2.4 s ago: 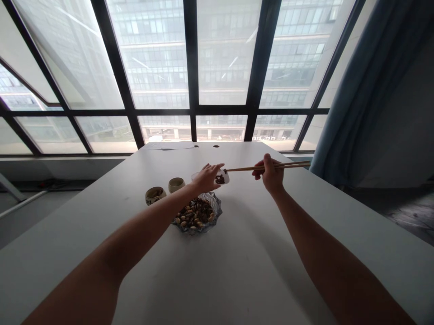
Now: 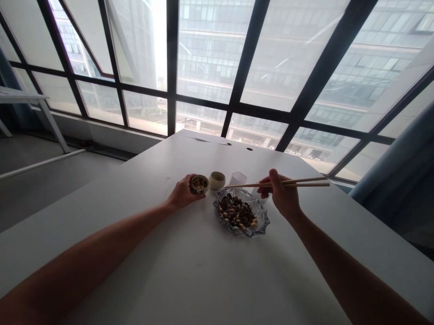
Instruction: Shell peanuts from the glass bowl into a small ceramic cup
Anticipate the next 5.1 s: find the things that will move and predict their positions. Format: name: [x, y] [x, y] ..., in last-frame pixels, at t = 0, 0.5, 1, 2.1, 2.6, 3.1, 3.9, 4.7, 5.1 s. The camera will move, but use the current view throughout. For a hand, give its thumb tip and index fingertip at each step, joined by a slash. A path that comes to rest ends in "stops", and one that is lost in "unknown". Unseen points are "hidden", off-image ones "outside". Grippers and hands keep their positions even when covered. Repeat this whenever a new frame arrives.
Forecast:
wooden chopsticks: [277, 184] [269, 196] [290, 201] [303, 219] [317, 212] [340, 205] [315, 215] [300, 212] [297, 211]
ceramic cup with nuts: [198, 185] [198, 185] [198, 185] [208, 186] [208, 186] [208, 186] [208, 186] [198, 185] [198, 185]
left hand: [205, 195]/[198, 176] [204, 194]/[197, 176] [203, 190]/[192, 172] [222, 186]/[220, 168] [263, 198]/[269, 181] [262, 193]/[274, 173] [248, 183]/[247, 171] [202, 191]/[190, 172] [203, 191]/[193, 175]
right hand: [269, 168]/[260, 183] [259, 182]/[255, 197] [291, 186]/[280, 199] [306, 203]/[285, 212] [315, 194]/[298, 208] [343, 190]/[318, 199] [306, 197]/[294, 215] [293, 196]/[284, 214] [294, 193]/[283, 213]

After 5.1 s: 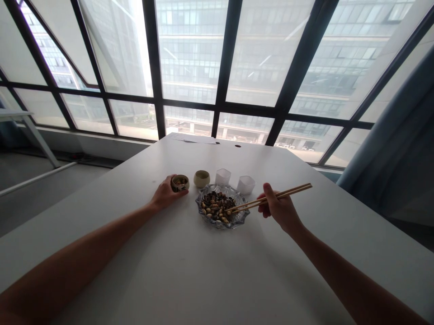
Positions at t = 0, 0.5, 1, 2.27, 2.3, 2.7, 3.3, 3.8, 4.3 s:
wooden chopsticks: [269, 199] [277, 196] [229, 172] [257, 189] [258, 190] [287, 212] [286, 223] [307, 211] [311, 205]
translucent plastic cup: [245, 185] [245, 185] [245, 185] [245, 185] [245, 185] [245, 185] [249, 176] [249, 179] [249, 183]
left hand: [187, 191]/[178, 175] [186, 191]/[179, 173] [188, 192]/[181, 174] [186, 188]/[176, 177] [186, 188]/[175, 176] [219, 181]/[216, 166] [244, 183]/[253, 168] [243, 186]/[254, 169] [247, 188]/[252, 173]
right hand: [264, 182]/[259, 202] [268, 180]/[265, 198] [221, 159]/[216, 174] [252, 173]/[247, 190] [255, 174]/[249, 190] [284, 196]/[269, 206] [278, 209]/[265, 217] [297, 194]/[282, 198] [302, 187]/[285, 197]

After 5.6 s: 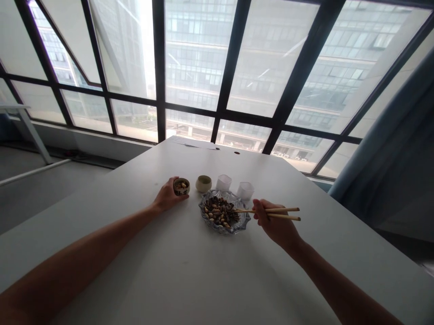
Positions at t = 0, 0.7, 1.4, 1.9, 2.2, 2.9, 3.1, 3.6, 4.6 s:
wooden chopsticks: [267, 212] [218, 181] [244, 199] [245, 200] [250, 196] [262, 195] [263, 196] [244, 184] [251, 194]
left hand: [188, 195]/[179, 178] [188, 197]/[182, 177] [188, 197]/[181, 178] [188, 194]/[179, 179] [185, 192]/[177, 174] [204, 191]/[212, 171] [205, 191]/[213, 171] [205, 192]/[212, 171] [204, 191]/[206, 175]
right hand: [253, 200]/[254, 215] [212, 171]/[209, 182] [233, 190]/[233, 201] [234, 192]/[234, 202] [244, 185]/[240, 197] [260, 183]/[248, 192] [259, 185]/[247, 192] [236, 174]/[231, 184] [249, 181]/[243, 194]

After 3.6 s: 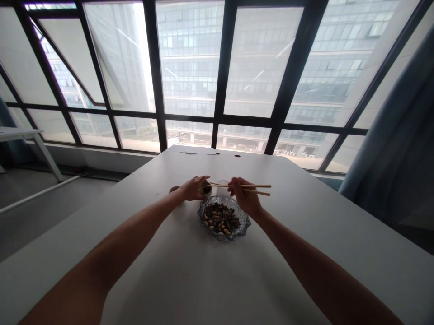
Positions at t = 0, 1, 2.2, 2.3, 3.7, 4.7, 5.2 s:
wooden chopsticks: [240, 188] [249, 198] [229, 183] [225, 183] [245, 202] [284, 192] [274, 193]
left hand: [205, 198]/[210, 177] [204, 198]/[205, 181] [204, 197]/[204, 179] [204, 198]/[204, 178] [204, 198]/[203, 179] [228, 191]/[234, 172] [230, 191]/[230, 173]
right hand: [231, 178]/[228, 188] [245, 184]/[241, 198] [221, 175]/[220, 184] [214, 176]/[217, 186] [235, 192]/[235, 205] [287, 178]/[272, 189] [267, 181]/[257, 192]

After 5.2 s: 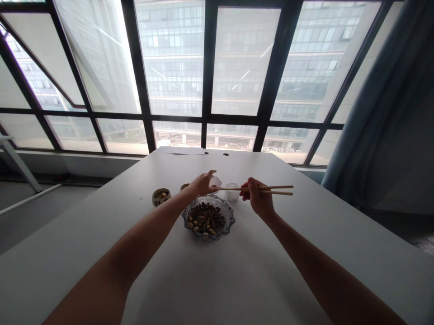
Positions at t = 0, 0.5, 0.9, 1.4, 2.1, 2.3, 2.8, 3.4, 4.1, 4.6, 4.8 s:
wooden chopsticks: [255, 190] [240, 199] [235, 202] [240, 196] [217, 184] [231, 188] [226, 199] [226, 206] [225, 186] [226, 193] [224, 199]
left hand: [217, 190]/[217, 172] [202, 188]/[198, 177] [192, 197]/[189, 180] [189, 199]/[192, 180] [189, 198]/[192, 180] [190, 198]/[190, 180] [179, 196]/[174, 180] [170, 203]/[159, 187] stops
right hand: [247, 178]/[241, 189] [230, 190]/[229, 202] [224, 195]/[225, 205] [240, 182]/[234, 195] [207, 177]/[208, 187] [222, 178]/[220, 190] [214, 192]/[217, 204] [211, 201]/[217, 214] [215, 175]/[214, 185] [215, 181]/[215, 196] [214, 187]/[216, 203]

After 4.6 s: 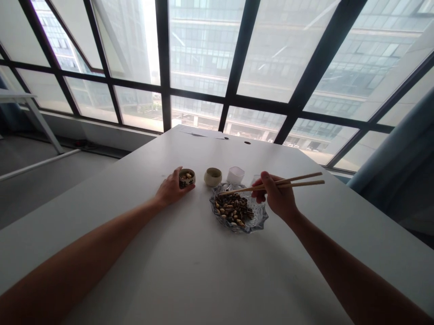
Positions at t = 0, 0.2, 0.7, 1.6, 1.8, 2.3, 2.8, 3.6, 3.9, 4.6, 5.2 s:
wooden chopsticks: [271, 186] [267, 193] [275, 185] [278, 184] [278, 199] [294, 188] [282, 189] [279, 190] [284, 188] [351, 172] [344, 174]
translucent plastic cup: [258, 181] [258, 181] [258, 181] [258, 181] [258, 181] [258, 181] [258, 181] [258, 181] [258, 181] [260, 183] [270, 181]
left hand: [193, 185]/[183, 167] [193, 185]/[183, 167] [193, 187]/[186, 168] [194, 187]/[187, 170] [193, 186]/[185, 170] [193, 186]/[184, 171] [193, 184]/[182, 171] [193, 184]/[181, 170] [195, 177]/[182, 160] [262, 191]/[261, 171] [264, 188]/[273, 166]
right hand: [262, 171]/[254, 187] [260, 178]/[253, 194] [273, 170]/[263, 186] [265, 168]/[259, 187] [260, 187]/[261, 205] [272, 176]/[267, 192] [268, 176]/[265, 193] [265, 176]/[264, 193] [272, 172]/[270, 190] [342, 151]/[323, 171] [335, 157]/[318, 174]

